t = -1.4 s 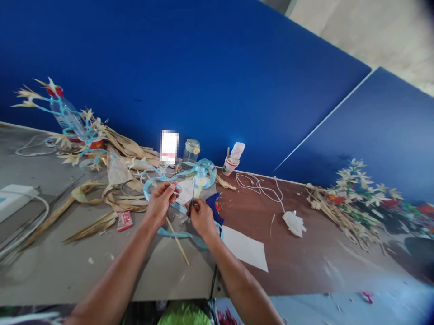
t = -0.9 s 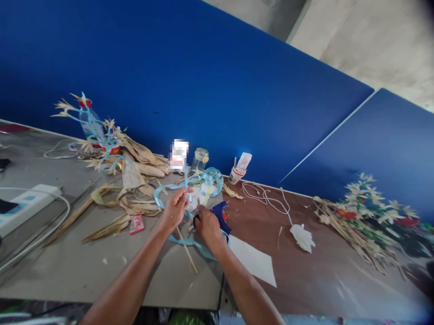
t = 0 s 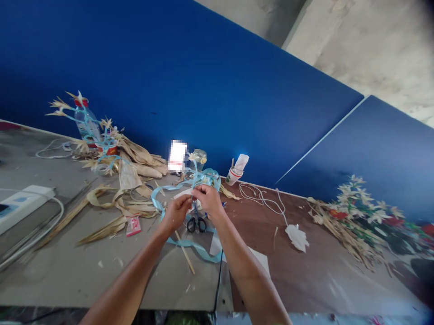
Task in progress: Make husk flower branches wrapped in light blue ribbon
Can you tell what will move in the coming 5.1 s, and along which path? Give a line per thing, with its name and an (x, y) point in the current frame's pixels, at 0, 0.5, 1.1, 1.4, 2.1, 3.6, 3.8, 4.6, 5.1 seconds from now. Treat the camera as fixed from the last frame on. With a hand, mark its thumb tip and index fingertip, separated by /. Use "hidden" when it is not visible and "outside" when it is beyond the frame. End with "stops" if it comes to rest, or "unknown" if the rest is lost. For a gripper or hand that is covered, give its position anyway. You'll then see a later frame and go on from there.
husk flower branch wrapped in light blue ribbon: (196, 173) (211, 168) (207, 170) (206, 171) (198, 172) (173, 188) (173, 187) (169, 180) (171, 179)
left hand: (192, 200)/(196, 199) (184, 193)/(186, 193) (190, 198)/(190, 200) (191, 198)/(191, 201) (189, 194)/(189, 199) (188, 202)/(185, 204) (188, 204)/(185, 206) (187, 197)/(181, 196) (187, 197)/(182, 196)
right hand: (192, 190)/(193, 194) (205, 180)/(206, 182) (202, 186)/(200, 189) (202, 187)/(200, 191) (197, 190)/(198, 194) (198, 203)/(192, 199) (201, 197)/(193, 196) (191, 224)/(197, 220) (199, 221)/(200, 211)

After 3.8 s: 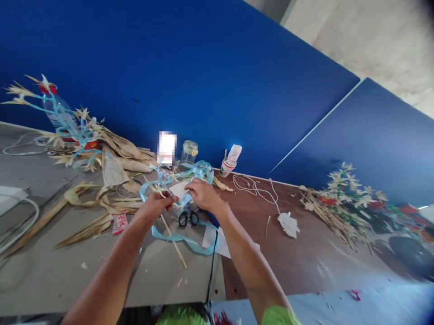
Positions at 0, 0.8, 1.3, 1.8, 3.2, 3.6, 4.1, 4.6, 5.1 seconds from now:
black-handled scissors: (188, 213) (185, 214) (185, 208) (201, 206) (186, 216) stops
husk flower branch wrapped in light blue ribbon: (160, 182) (156, 175) (157, 174) (154, 174) (167, 177) (167, 177) (168, 177) stops
left hand: (178, 198)/(174, 201) (175, 192)/(170, 191) (175, 191)/(171, 190) (170, 187)/(168, 189) (177, 191)/(175, 194) (179, 191)/(175, 193) (179, 191)/(173, 195) (182, 191)/(179, 195) (182, 191)/(178, 195)
right hand: (191, 191)/(183, 190) (182, 219)/(189, 215) (191, 215)/(192, 205) (203, 214)/(195, 210) (184, 224)/(179, 223) (186, 223)/(177, 225) (179, 224)/(178, 228) (185, 221)/(180, 229) (183, 221)/(181, 232)

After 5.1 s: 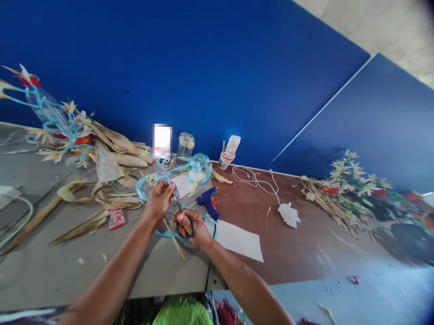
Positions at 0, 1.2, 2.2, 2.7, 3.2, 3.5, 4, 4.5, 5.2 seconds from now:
husk flower branch wrapped in light blue ribbon: (164, 172) (164, 173) (161, 174) (161, 175) (161, 175) (162, 175) (162, 175) (162, 179) (163, 181)
right hand: (178, 215)/(177, 226) (176, 221)/(178, 223) (176, 220)/(179, 227) (180, 220)/(177, 227) (183, 218)/(177, 227) (186, 218)/(177, 227) (182, 217)/(179, 229) (184, 215)/(174, 221) (187, 210)/(180, 219)

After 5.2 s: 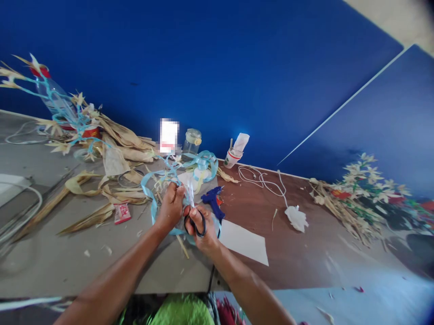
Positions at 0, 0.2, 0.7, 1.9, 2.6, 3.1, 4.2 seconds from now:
black-handled scissors: (193, 209) (200, 203) (199, 198) (180, 194) (182, 195) (178, 196) (178, 196)
husk flower branch wrapped in light blue ribbon: (170, 178) (169, 172) (166, 168) (153, 163) (159, 166) (162, 168) (162, 168)
left hand: (182, 186)/(183, 194) (179, 181)/(182, 186) (175, 179)/(176, 182) (167, 175)/(167, 177) (173, 178)/(172, 180) (175, 178)/(177, 179) (175, 177)/(174, 181)
right hand: (193, 209)/(186, 217) (200, 202)/(190, 208) (194, 206)/(204, 187) (175, 198)/(179, 189) (181, 202)/(176, 186) (184, 194)/(183, 187) (208, 206)/(217, 194)

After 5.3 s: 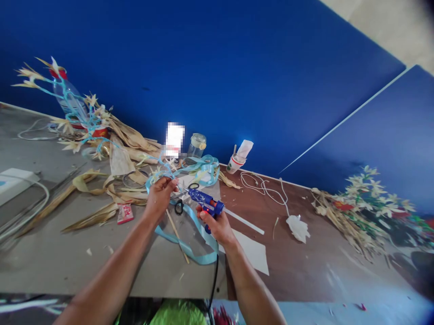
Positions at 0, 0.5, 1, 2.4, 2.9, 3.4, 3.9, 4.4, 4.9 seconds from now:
husk flower branch wrapped in light blue ribbon: (167, 170) (168, 171) (169, 170) (166, 168) (169, 168) (178, 171) stops
blue hot glue gun: (207, 203) (206, 206) (206, 205) (214, 201) (219, 204) stops
left hand: (177, 180)/(177, 187) (178, 181)/(179, 185) (179, 181)/(180, 186) (178, 179)/(176, 182) (181, 181)/(179, 184) (187, 185)/(185, 191) (187, 185)/(185, 191) (190, 188)/(186, 194) (188, 187)/(183, 190)
right hand: (201, 212)/(197, 210) (198, 213)/(200, 219) (199, 212)/(200, 219) (208, 207)/(213, 205) (205, 203)/(203, 193) (182, 222)/(189, 196) (201, 209)/(200, 198) (184, 220)/(189, 197) (212, 203)/(205, 208)

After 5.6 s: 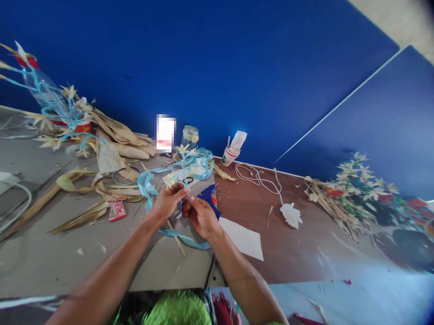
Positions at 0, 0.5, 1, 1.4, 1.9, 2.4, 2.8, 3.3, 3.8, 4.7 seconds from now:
left hand: (192, 189)/(187, 194) (183, 183)/(178, 190) (189, 188)/(185, 193) (193, 193)/(187, 197) (187, 187)/(183, 192) (191, 191)/(187, 194) (194, 193)/(188, 196) (186, 188)/(182, 191) (193, 194)/(186, 198) (189, 190)/(184, 195)
right hand: (191, 196)/(189, 207) (192, 200)/(192, 210) (189, 201)/(185, 207) (180, 209)/(188, 214) (205, 193)/(197, 204) (188, 207)/(187, 209) (182, 210)/(190, 213) (201, 193)/(190, 206) (189, 208)/(191, 210) (177, 222)/(182, 217)

